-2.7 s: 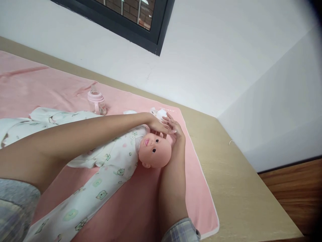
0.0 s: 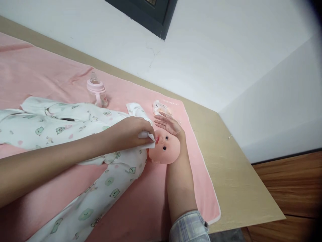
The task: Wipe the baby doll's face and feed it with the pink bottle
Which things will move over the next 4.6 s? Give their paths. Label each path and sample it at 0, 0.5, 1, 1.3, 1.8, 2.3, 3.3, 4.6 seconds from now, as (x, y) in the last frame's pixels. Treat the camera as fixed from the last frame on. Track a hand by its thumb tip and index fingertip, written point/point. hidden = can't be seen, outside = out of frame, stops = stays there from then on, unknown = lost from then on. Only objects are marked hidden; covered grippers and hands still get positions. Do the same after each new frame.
folded white tissue: (148, 140) (148, 139) (151, 137) (152, 135) (154, 133) (150, 137) (147, 133) (150, 132)
left hand: (150, 141)/(151, 144) (149, 136)/(150, 140) (149, 131)/(154, 136) (146, 129)/(156, 137) (151, 125)/(159, 133) (159, 137)/(161, 140) (154, 131)/(156, 135) (152, 128)/(158, 134)

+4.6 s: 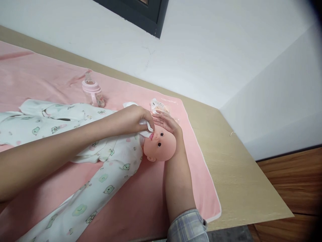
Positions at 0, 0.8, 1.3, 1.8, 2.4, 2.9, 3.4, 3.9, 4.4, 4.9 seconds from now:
folded white tissue: (146, 130) (147, 134) (148, 123) (136, 105) (135, 101) (169, 106) (165, 108) stops
pink baby bottle: (93, 91) (93, 91) (93, 91) (93, 91) (93, 91) (93, 91) (93, 91) (93, 91) (91, 91) (98, 76)
clear bottle cap: hidden hidden hidden hidden hidden hidden hidden (177, 122) (177, 120) (185, 114)
left hand: (146, 125)/(153, 131) (151, 131)/(155, 136) (154, 123)/(156, 122) (135, 98)/(140, 93) (126, 87)/(130, 88) (75, 45)/(80, 57) (80, 62)/(77, 64) (88, 94)/(88, 76) (88, 96)/(92, 90) (101, 79)/(99, 63)
right hand: (160, 114)/(157, 112) (160, 113)/(157, 111) (161, 114)/(157, 111) (164, 113)/(157, 108) (135, 117)/(128, 99) (171, 107)/(172, 102) (173, 109)/(174, 104) (179, 118)/(181, 115) (172, 118)/(179, 114) (178, 112)/(187, 110)

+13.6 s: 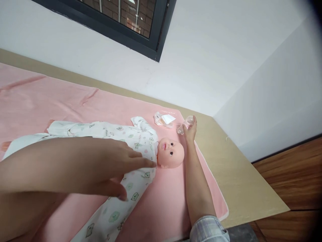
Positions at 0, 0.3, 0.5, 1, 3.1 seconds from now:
pink baby bottle: (184, 126) (187, 123) (188, 116) (152, 114) (104, 109)
clear bottle cap: (190, 120) (195, 117) (198, 109) (165, 102) (181, 132)
right hand: (184, 125)/(193, 117) (188, 120)/(199, 112) (188, 113)/(205, 103) (153, 115)/(174, 90) (184, 127)/(188, 127)

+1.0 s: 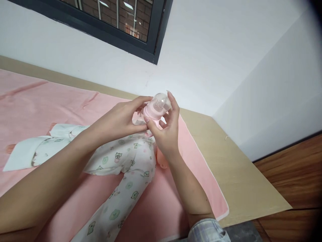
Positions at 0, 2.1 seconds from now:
pink baby bottle: (150, 115) (104, 111)
clear bottle cap: (161, 103) (180, 133)
left hand: (152, 124)/(157, 102) (100, 111)/(88, 95)
right hand: (150, 115)/(170, 91) (183, 127)/(187, 127)

